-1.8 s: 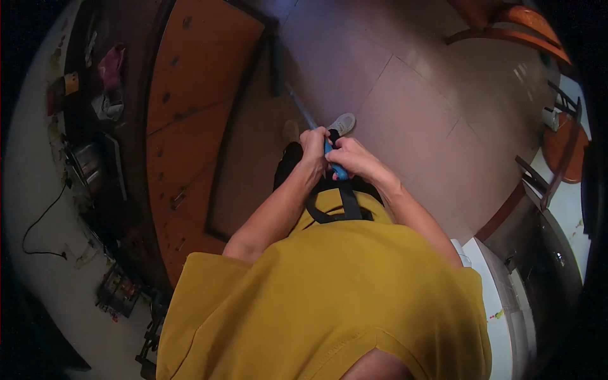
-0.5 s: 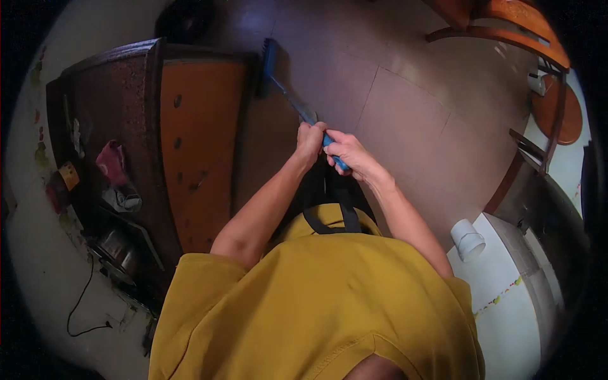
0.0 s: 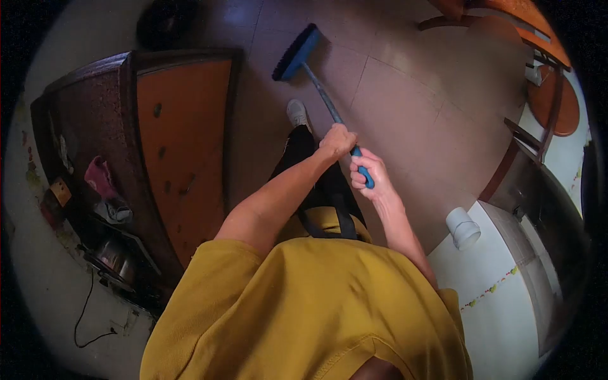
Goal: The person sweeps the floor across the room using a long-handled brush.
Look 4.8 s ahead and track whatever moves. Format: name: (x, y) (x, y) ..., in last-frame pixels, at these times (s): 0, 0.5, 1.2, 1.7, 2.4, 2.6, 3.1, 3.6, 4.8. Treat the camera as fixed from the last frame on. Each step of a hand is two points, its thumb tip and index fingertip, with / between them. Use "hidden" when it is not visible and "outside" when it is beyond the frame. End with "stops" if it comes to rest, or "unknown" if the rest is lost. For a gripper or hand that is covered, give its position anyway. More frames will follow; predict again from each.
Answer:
blue long-handled broom: (325, 98) (380, 149) (337, 137) (222, 48) outside outside outside outside outside
left hand: (352, 135)/(342, 140) (385, 171)/(377, 176) (358, 147)/(360, 162) (188, 95)/(202, 89) (96, 44)/(95, 37) (95, 23)/(93, 17) (117, 28)/(114, 22) (109, 28)/(108, 26) (105, 29)/(107, 24)
right hand: (355, 158)/(355, 154) (388, 191)/(382, 195) (359, 165)/(348, 173) (275, 105)/(279, 100) outside outside outside outside outside

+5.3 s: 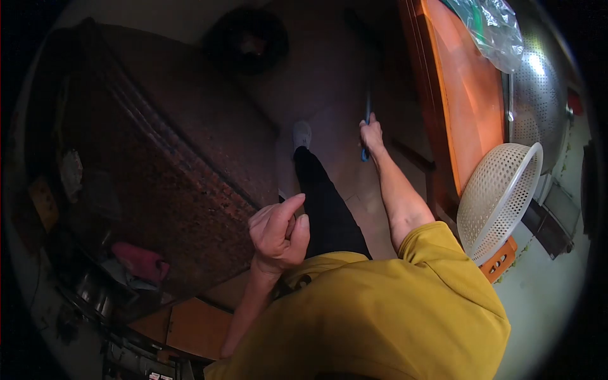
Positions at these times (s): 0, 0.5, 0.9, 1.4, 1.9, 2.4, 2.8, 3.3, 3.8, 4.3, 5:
blue long-handled broom: (368, 97) (365, 138) (349, 42) (340, 57) (348, 148) (323, 186) (310, 180) (368, 163) (359, 175) (332, 149) (318, 100)
black round trash bin: (248, 41) (248, 41) (248, 41) (248, 41) (248, 41) (248, 41) (251, 52) (293, 43) (323, 96) (326, 104) (327, 28)
left hand: (302, 217)/(300, 194) (301, 218)/(301, 196) (300, 216)/(299, 195) (300, 217)/(301, 196) (305, 218)/(305, 202) (287, 288)/(288, 277) (271, 297)/(270, 285) (270, 290)/(272, 279) (268, 281)/(270, 269) (262, 282)/(264, 271) (254, 277)/(254, 266)
right hand: (362, 122)/(373, 115) (367, 197)/(376, 180) (344, 68)/(352, 62) (345, 95)/(353, 72) (368, 210)/(372, 181) (360, 247)/(359, 220) (334, 234)/(335, 208) (365, 209)/(371, 187) (365, 216)/(366, 194) (347, 201)/(350, 175) (315, 133)/(320, 121)

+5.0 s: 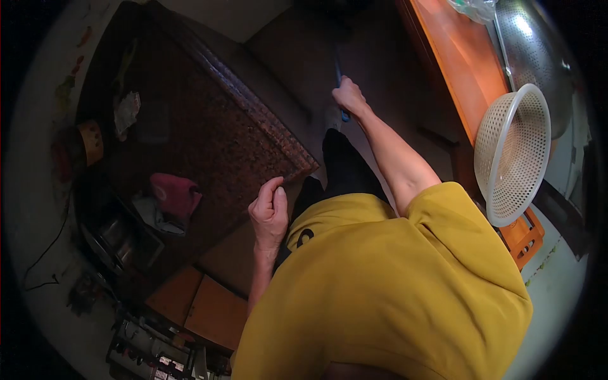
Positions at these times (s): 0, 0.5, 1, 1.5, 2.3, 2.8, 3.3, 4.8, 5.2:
blue long-handled broom: (338, 66) (329, 70) (335, 68) (319, 73) (341, 69) (317, 72) (363, 117) (405, 191) (421, 150)
left hand: (279, 189)/(279, 180) (292, 167)/(292, 157) (294, 174)/(295, 163) (298, 171)/(300, 159) (303, 179)/(306, 168) (306, 178)/(307, 166) (311, 177)/(314, 167) (349, 254)/(351, 246) (354, 258)/(354, 250)
right hand: (337, 91)/(342, 85) (350, 103)/(348, 88) (345, 97)/(347, 87) (339, 102)/(337, 86) (352, 95)/(353, 84) (333, 101)/(332, 85) (401, 163)/(394, 140) (418, 236)/(421, 218) (418, 171)/(419, 161)

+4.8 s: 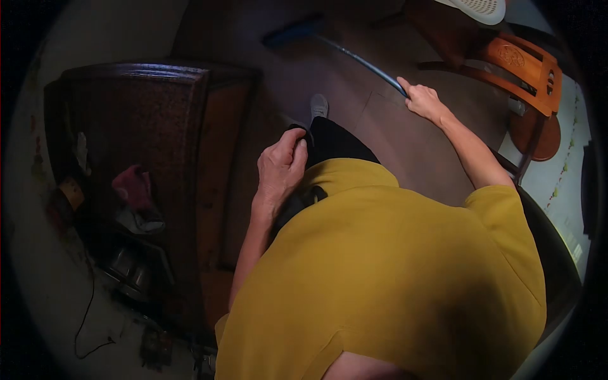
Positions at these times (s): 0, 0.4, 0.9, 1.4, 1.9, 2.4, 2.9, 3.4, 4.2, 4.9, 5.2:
blue long-handled broom: (359, 60) (347, 15) (361, 83) (352, 86) (355, 98) (332, 104) (354, 117) (399, 175) (366, 157) (399, 162) (348, 81)
left hand: (303, 142)/(303, 132) (314, 145)/(312, 137) (340, 127)/(335, 119) (348, 134)/(342, 128) (336, 145)/(331, 137) (332, 155)/(328, 148) (295, 192)/(293, 183) (310, 195)/(309, 187) (318, 189)/(315, 180) (264, 172)/(261, 160) (236, 126)/(234, 114)
right hand: (412, 100)/(401, 80) (360, 34)/(358, 27) (390, 127)/(386, 108) (396, 141)/(391, 134) (384, 114)/(387, 116) (355, 124)/(354, 128) (379, 139)/(380, 147) (408, 199)/(408, 204) (377, 188)/(377, 186) (403, 201)/(405, 193) (382, 147)/(383, 136)

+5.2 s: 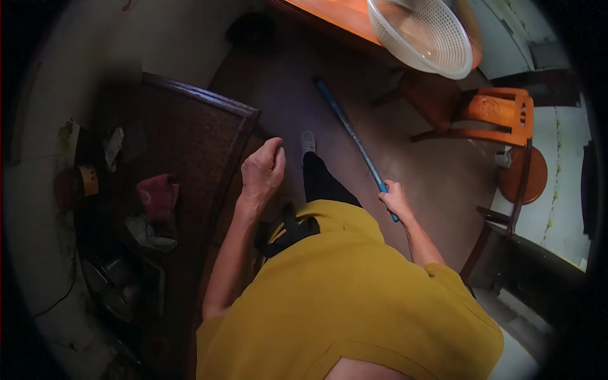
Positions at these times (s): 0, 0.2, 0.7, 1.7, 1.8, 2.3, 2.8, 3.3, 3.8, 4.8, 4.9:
blue long-handled broom: (356, 142) (332, 95) (302, 40) (303, 46) (302, 45) (289, 38) (292, 65) (293, 70) (287, 61) (297, 64) (307, 77)
black round trash bin: (252, 31) (252, 31) (252, 31) (252, 31) (252, 31) (244, 40) (227, 66) (225, 73) (230, 67) stops
left hand: (281, 149)/(280, 140) (273, 102)/(272, 94) (266, 80)/(263, 83) (263, 81)/(260, 84) (263, 82)/(261, 84) (261, 85)/(259, 87) (262, 87)/(261, 89) (261, 87)/(261, 88) (260, 87)/(258, 89) (265, 84)/(263, 82) (267, 83)/(265, 79)
right hand: (383, 195)/(384, 187) (360, 137)/(361, 137) (305, 50)/(309, 53) (314, 59)/(317, 57) (312, 56)/(316, 54) (297, 45)/(300, 46) (320, 82)/(320, 78) (320, 82)/(318, 77) (308, 67)/(307, 70) (302, 67)/(303, 67) (314, 85)/(316, 83)

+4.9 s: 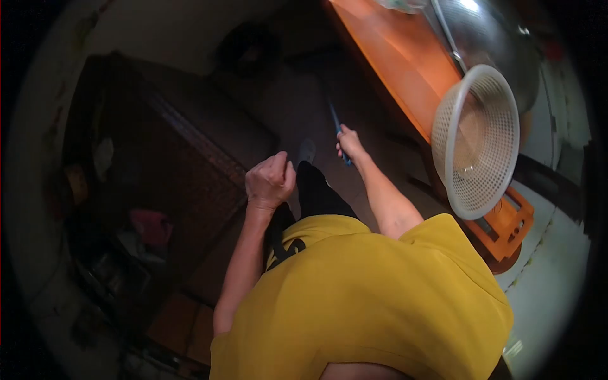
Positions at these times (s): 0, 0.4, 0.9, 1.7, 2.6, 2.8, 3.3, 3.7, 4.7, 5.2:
blue long-handled broom: (334, 116) (348, 184) (354, 238) (362, 251) (349, 268) (347, 265) (393, 231) (385, 235) (364, 274) (341, 289)
left hand: (286, 163)/(285, 155) (294, 217)/(295, 211) (282, 235)/(281, 230) (300, 244)/(297, 238) (334, 250)/(334, 244) (337, 250)/(335, 244) (362, 249)/(356, 241) (380, 247)/(373, 241) (355, 283)/(353, 274) (354, 283)/(351, 276)
right hand: (339, 133)/(342, 124) (354, 211)/(350, 211) (347, 266)/(342, 271) (343, 274)/(341, 275) (327, 292)/(325, 290) (321, 291)/(319, 289) (371, 252)/(367, 252) (367, 252)/(362, 254) (342, 287)/(339, 285) (317, 304)/(314, 303)

